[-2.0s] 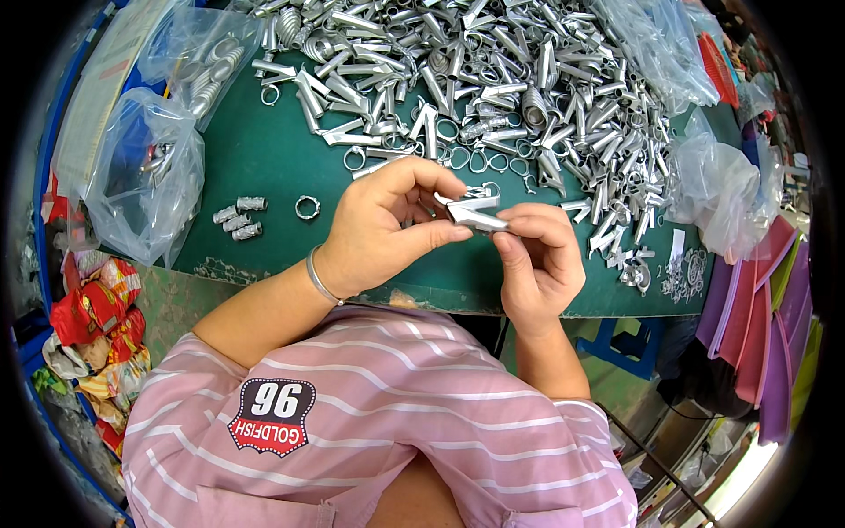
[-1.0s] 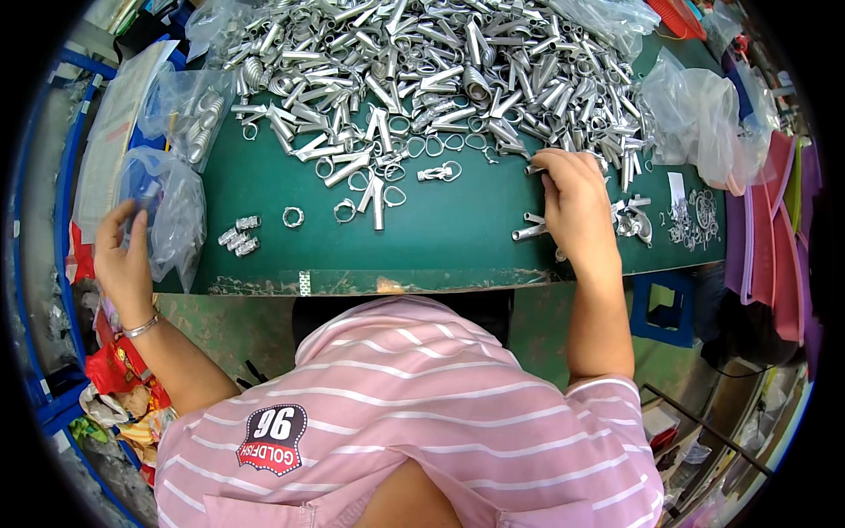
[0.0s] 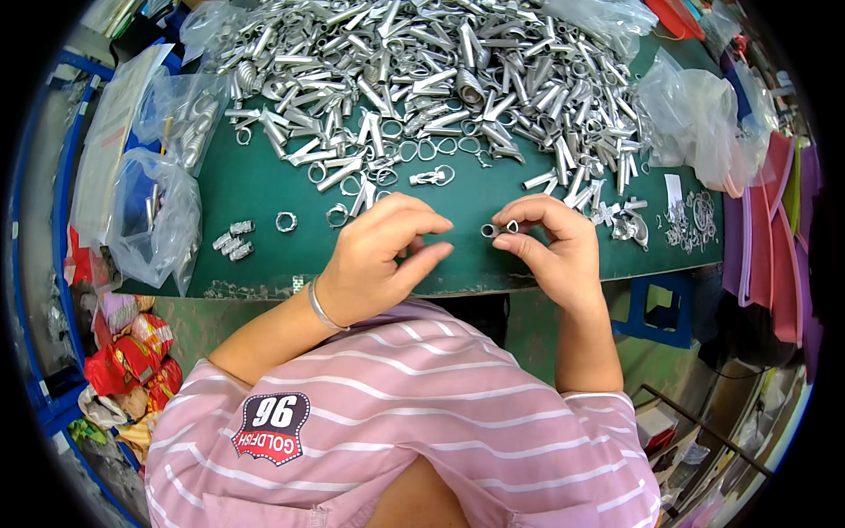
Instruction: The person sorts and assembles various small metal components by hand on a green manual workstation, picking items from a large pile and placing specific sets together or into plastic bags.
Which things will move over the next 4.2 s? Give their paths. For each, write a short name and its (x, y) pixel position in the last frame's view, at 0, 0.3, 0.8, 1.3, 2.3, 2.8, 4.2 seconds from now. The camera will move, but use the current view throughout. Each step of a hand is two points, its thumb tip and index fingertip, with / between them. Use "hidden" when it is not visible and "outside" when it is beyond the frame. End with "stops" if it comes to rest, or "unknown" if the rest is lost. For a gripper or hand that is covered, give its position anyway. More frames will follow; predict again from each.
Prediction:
silver Y-shaped metal tube part: (499, 230) (463, 237) outside hidden hidden hidden hidden
silver Y-shaped metal tube part: (364, 195) (364, 195) (364, 195) (364, 195) (414, 193) (415, 170) hidden
left hand: (440, 251)/(444, 228) (448, 254)/(447, 227) (356, 147)/(351, 144) (292, 128)/(294, 116) (354, 151)/(355, 139) (419, 196)/(425, 186) (169, 193)/(160, 186)
right hand: (500, 243)/(504, 221) (458, 246)/(462, 226) outside (414, 164)/(382, 161) (423, 205)/(436, 182) (433, 194)/(439, 180) (465, 177)/(458, 172)

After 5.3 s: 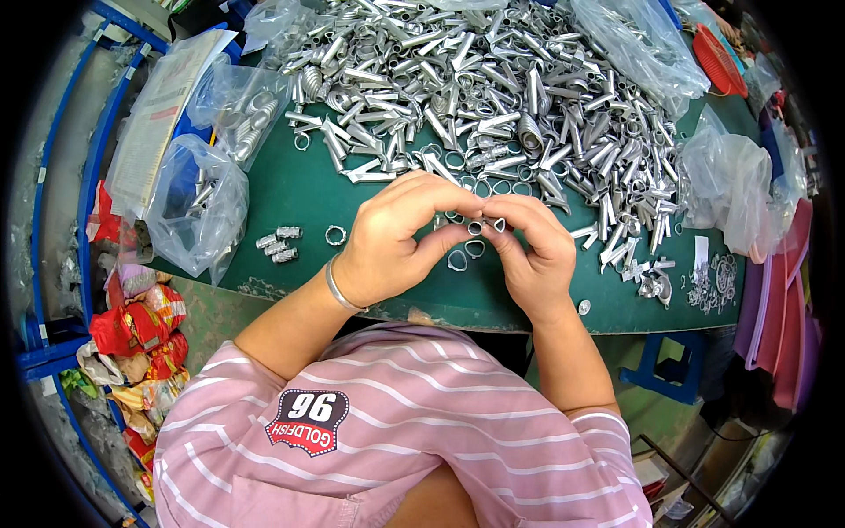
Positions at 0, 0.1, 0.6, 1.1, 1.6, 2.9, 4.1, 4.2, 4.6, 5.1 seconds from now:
silver Y-shaped metal tube part: (483, 226) (485, 228) (493, 227) (486, 205) (497, 232) hidden hidden hidden hidden hidden
silver Y-shaped metal tube part: (553, 190) (553, 190) (553, 190) (553, 190) (553, 190) (550, 187) (522, 234) (520, 241) (512, 249) (482, 251)
left hand: (465, 229)/(472, 204) (465, 229)/(466, 203) (455, 208)/(460, 237) (473, 229)/(470, 235) (467, 232)/(473, 216) (438, 212)/(441, 199) (451, 225)/(459, 215) (451, 225)/(459, 216) (464, 227)/(467, 228) (474, 230)/(477, 244)
right hand: (484, 228)/(486, 207) (488, 227)/(490, 209) (489, 228)/(493, 209) (494, 222)/(500, 196) (485, 238)/(498, 216) (569, 206)/(573, 192) (533, 248)/(535, 226) (529, 251)/(530, 230) (511, 255)/(517, 237) (490, 255)/(486, 239)

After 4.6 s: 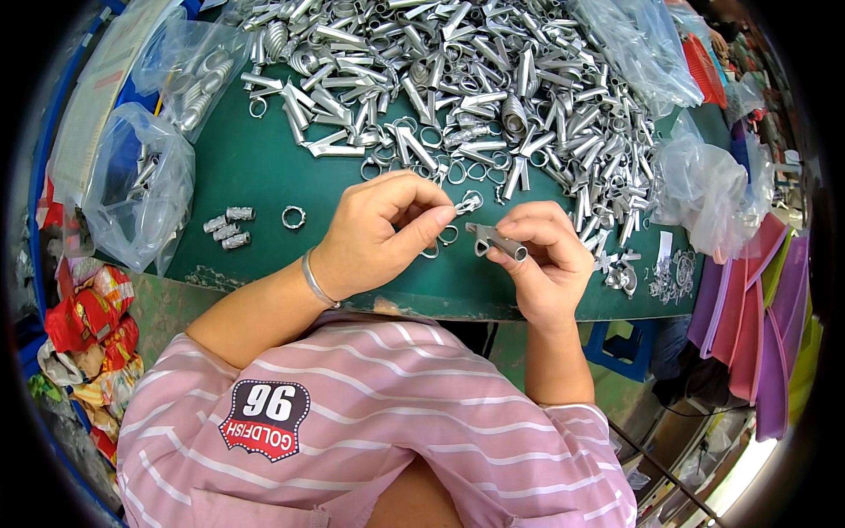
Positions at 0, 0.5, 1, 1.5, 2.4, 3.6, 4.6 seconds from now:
silver Y-shaped metal tube part: (496, 242) (463, 242) (456, 229) hidden hidden hidden hidden
silver Y-shaped metal tube part: (565, 225) (565, 225) (565, 225) (565, 225) (502, 243) (461, 233) hidden
silver Y-shaped metal tube part: (516, 176) (516, 176) (516, 176) (516, 176) (516, 176) (516, 176) (485, 236)
left hand: (441, 212)/(443, 213) (455, 218)/(454, 232) (440, 229)/(450, 206) (430, 215)/(431, 195) (443, 228)/(448, 216) (453, 241)/(458, 216) (462, 254)/(463, 226)
right hand: (492, 247)/(501, 229) (468, 245)/(469, 230) (481, 236)/(476, 225) (730, 206)/(736, 201) (498, 256)/(521, 240) (480, 242)/(484, 224) (480, 246)/(494, 206)

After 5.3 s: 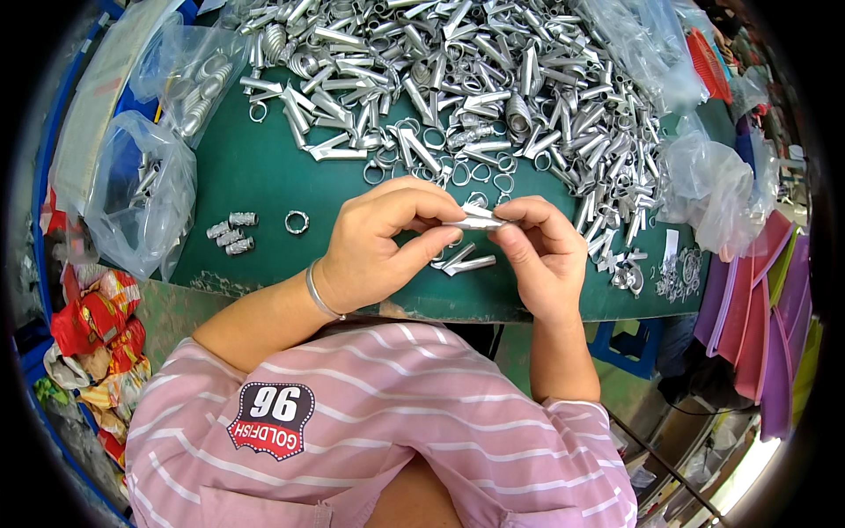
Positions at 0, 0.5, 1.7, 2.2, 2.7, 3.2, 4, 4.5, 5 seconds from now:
silver Y-shaped metal tube part: (477, 220) (525, 115) hidden hidden hidden hidden hidden hidden hidden
silver Y-shaped metal tube part: hidden hidden (473, 171) (480, 201) (442, 215) (442, 191) hidden hidden hidden
silver Y-shaped metal tube part: (335, 150) (335, 150) (335, 150) (335, 150) (335, 150) (335, 150) (335, 150) (343, 149) (410, 199)
left hand: (451, 233)/(455, 217) (407, 190)/(405, 170) (427, 204)/(432, 162) (444, 218)/(443, 194) (439, 217)/(442, 194) (423, 190)/(428, 167) (135, 174)/(121, 151) (333, 161)/(332, 134) (394, 205)/(390, 188)
right hand: (498, 232)/(499, 212) (534, 117)/(532, 107) (506, 180)/(506, 163) (499, 217)/(506, 190) (426, 231)/(504, 167) (448, 209)/(461, 182) (468, 180)/(471, 172) (461, 179)/(465, 169) (423, 216)/(428, 189)

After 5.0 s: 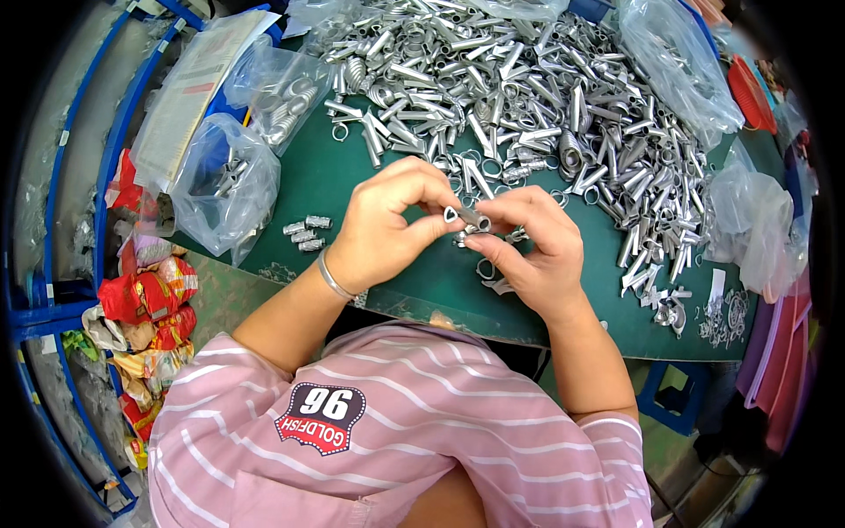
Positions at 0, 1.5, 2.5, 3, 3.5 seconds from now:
silver Y-shaped metal tube part: (467, 218) (548, 185) hidden hidden hidden
silver Y-shaped metal tube part: hidden hidden (375, 170) (478, 213) (503, 221)
left hand: (454, 223)/(452, 207) (443, 220)/(449, 148) (377, 175)/(373, 146) (464, 222)/(467, 192) (445, 185)/(459, 220)
right hand: (478, 234)/(483, 210) (559, 203)/(574, 190) (502, 204)/(499, 191) (483, 222)/(482, 196) (493, 225)/(494, 200)

